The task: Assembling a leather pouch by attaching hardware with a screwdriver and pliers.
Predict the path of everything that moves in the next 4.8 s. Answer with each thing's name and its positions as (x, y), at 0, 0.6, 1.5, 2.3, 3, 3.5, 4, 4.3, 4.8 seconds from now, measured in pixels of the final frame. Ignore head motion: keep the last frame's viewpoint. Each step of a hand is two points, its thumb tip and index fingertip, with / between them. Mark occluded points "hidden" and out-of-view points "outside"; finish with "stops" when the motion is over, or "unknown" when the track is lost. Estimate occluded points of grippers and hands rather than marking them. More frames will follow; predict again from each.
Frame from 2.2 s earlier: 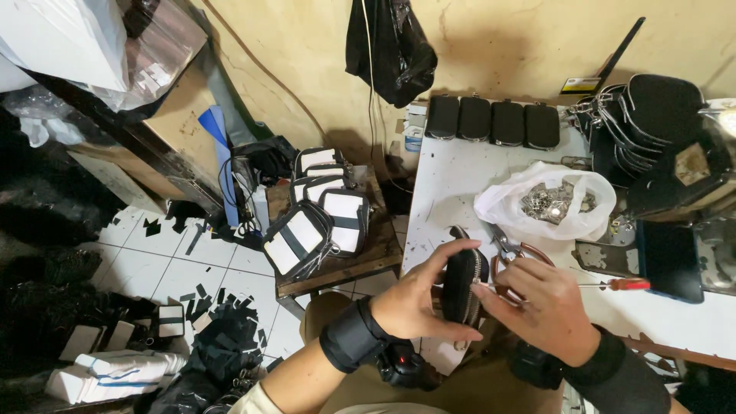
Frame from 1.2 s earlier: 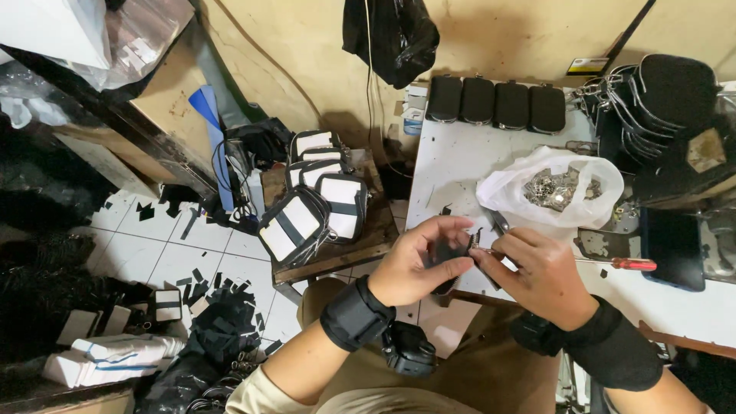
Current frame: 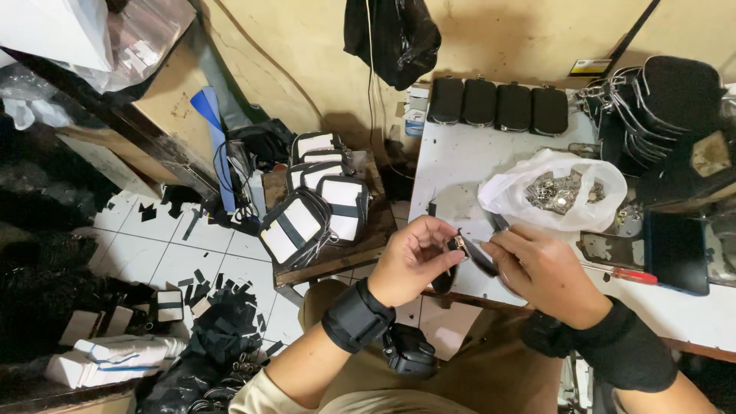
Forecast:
black zippered leather pouch: (458, 258) (445, 251) (452, 266) (455, 260) (457, 263) (458, 262) (459, 264) (458, 269) (454, 273)
red-handled screwdriver: (591, 267) (579, 257) (566, 245) stops
left hand: (460, 256)/(454, 233) (454, 246)/(443, 235) (452, 242)/(451, 246) (451, 243)/(453, 248) (451, 243)/(453, 248) (457, 251)/(454, 252) (461, 249)/(458, 252) (448, 232)/(452, 241) (456, 239)/(456, 242)
right hand: (491, 247)/(495, 253) (516, 238)/(504, 233) (459, 252)/(459, 250) (462, 250)/(460, 252) (462, 254)/(460, 256) stops

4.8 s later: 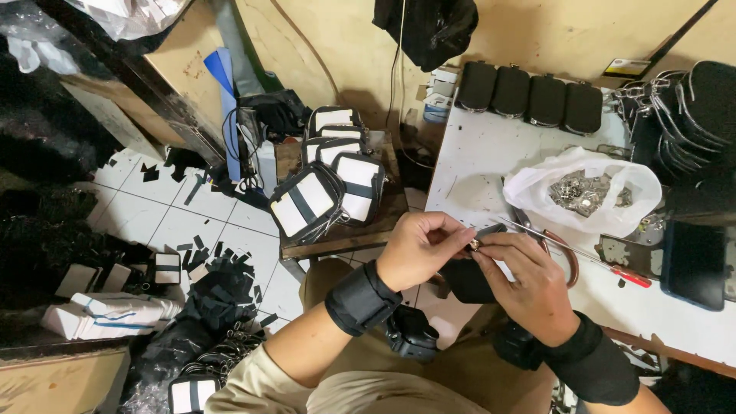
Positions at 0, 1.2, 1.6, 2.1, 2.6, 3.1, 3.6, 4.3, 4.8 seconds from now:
black zippered leather pouch: (469, 268) (459, 268) (452, 269) (447, 271) (449, 279) (449, 270) (449, 265) (448, 267) (457, 245)
red-handled screwdriver: (578, 254) (569, 248) (582, 250) (602, 252) (629, 256) (626, 256) (621, 254) (617, 252) (608, 266)
left hand: (474, 233)/(473, 237) (473, 222)/(462, 232) (466, 218)/(463, 226) (472, 226)/(461, 234) (478, 237)/(464, 245) (475, 227)/(457, 233) (462, 200)/(468, 228) (480, 243)/(472, 235) (468, 213)/(454, 170)
right hand: (477, 251)/(480, 254) (536, 230)/(537, 226) (539, 228)/(526, 214) (530, 230)/(519, 219) (513, 255)/(490, 246) (468, 273)/(500, 277) (472, 263)/(501, 273) (471, 259)/(498, 266) (471, 270)/(493, 275)

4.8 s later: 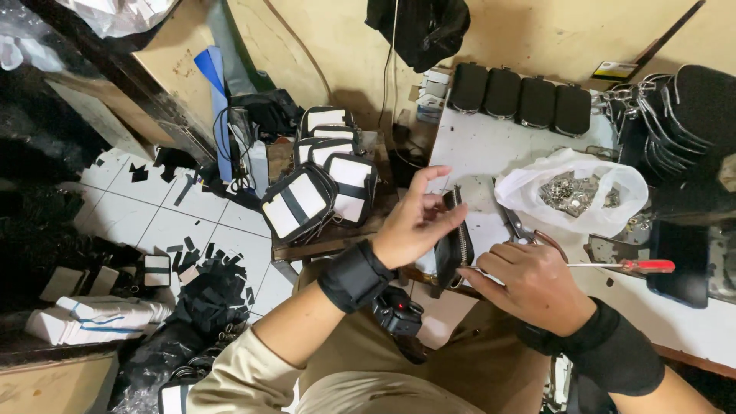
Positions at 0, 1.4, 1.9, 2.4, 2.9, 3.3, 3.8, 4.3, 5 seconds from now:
black zippered leather pouch: (453, 245) (469, 269) (467, 250) (469, 259) (473, 269) (475, 283) (467, 285) (465, 289) (462, 293)
red-handled screwdriver: (599, 265) (611, 274) (608, 275) (614, 271) (620, 269) (620, 267) (606, 263) (611, 261) (637, 239)
left hand: (464, 214)/(450, 172) (477, 296)/(482, 224) (473, 286)/(475, 199) (485, 278)/(489, 212) (486, 279)/(493, 235) (487, 286)/(492, 241) (481, 276)/(474, 238) (481, 275)/(482, 253) (485, 281)/(481, 262)
right hand: (467, 270)/(489, 275) (483, 266)/(500, 275) (486, 268)/(506, 278) (490, 257)/(509, 265) (490, 253)/(511, 261) (493, 250)/(512, 259) (494, 250)/(510, 263) (496, 257)/(504, 264) (493, 266)/(517, 269)

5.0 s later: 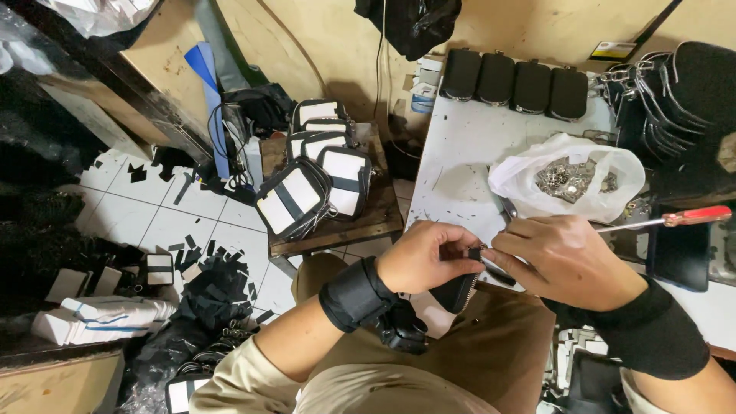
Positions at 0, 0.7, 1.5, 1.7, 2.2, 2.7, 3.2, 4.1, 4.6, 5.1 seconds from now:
black zippered leather pouch: (459, 283) (453, 276) (446, 269) (441, 265) (443, 262) (454, 258) (452, 255) (452, 249) (461, 240) (462, 242)
red-handled screwdriver: (638, 224) (628, 235) (634, 257) (623, 252) (604, 244) (589, 238) stops
left hand: (482, 270)/(478, 251) (476, 247)/(480, 249) (467, 233)/(470, 234) (462, 229)/(464, 226) (461, 226)/(464, 222) (459, 223)/(462, 223) (451, 222)/(457, 226) (456, 225)/(458, 229) (457, 222)/(462, 229) (462, 225)/(463, 230)
right hand: (489, 255)/(514, 257) (492, 250)/(504, 253) (508, 248)/(479, 231) (514, 230)/(500, 220) (501, 221)/(494, 206) (484, 236)/(476, 221) (482, 233)/(476, 225) (483, 236)/(476, 230) (472, 238)/(476, 235) (474, 238)/(474, 235)

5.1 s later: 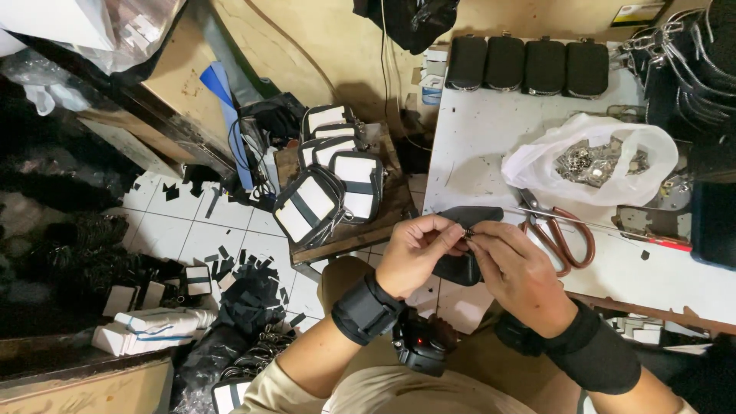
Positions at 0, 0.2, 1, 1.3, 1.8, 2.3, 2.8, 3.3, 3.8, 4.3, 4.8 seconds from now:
right hand: (472, 242)/(472, 238) (473, 244)/(471, 241) (472, 248)/(467, 246) (471, 249)/(466, 247) (470, 249)/(464, 247) (474, 249)/(469, 249) (471, 247)/(466, 247) (468, 249)/(465, 249) (472, 252)/(469, 253) (470, 250)/(468, 251) (471, 245)/(470, 246)

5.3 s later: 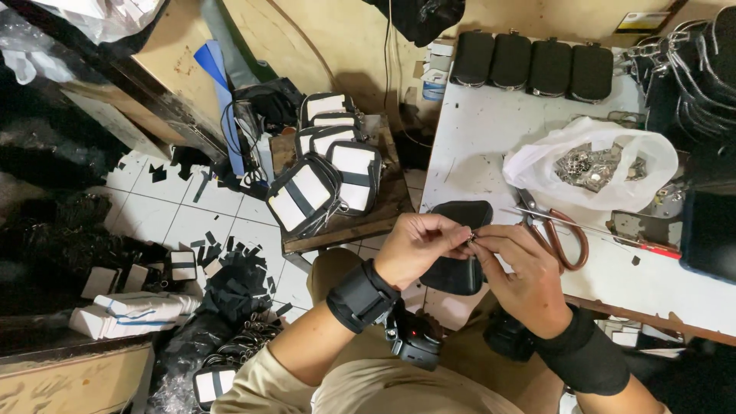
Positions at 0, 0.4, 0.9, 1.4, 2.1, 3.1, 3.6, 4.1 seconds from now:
black zippered leather pouch: (457, 247) (460, 248) (470, 253) (468, 253) (455, 267) (444, 260) (449, 266) (453, 275)
red-handled screwdriver: (599, 232) (599, 232) (599, 232) (599, 232) (591, 232) (647, 233) (652, 250) (649, 242)
left hand: (471, 231)/(469, 236) (465, 223)/(467, 232) (477, 229)/(476, 237) (484, 232)/(482, 237) (471, 232)/(471, 234) (466, 231)/(471, 227) (478, 242)/(481, 243) (475, 233)/(491, 233)
right hand: (472, 243)/(475, 244) (475, 243)/(478, 241) (483, 243)/(484, 242) (483, 244)/(484, 245) (535, 220)/(532, 212) (532, 227)/(514, 219) (516, 247)/(498, 244) (489, 256)/(515, 256)

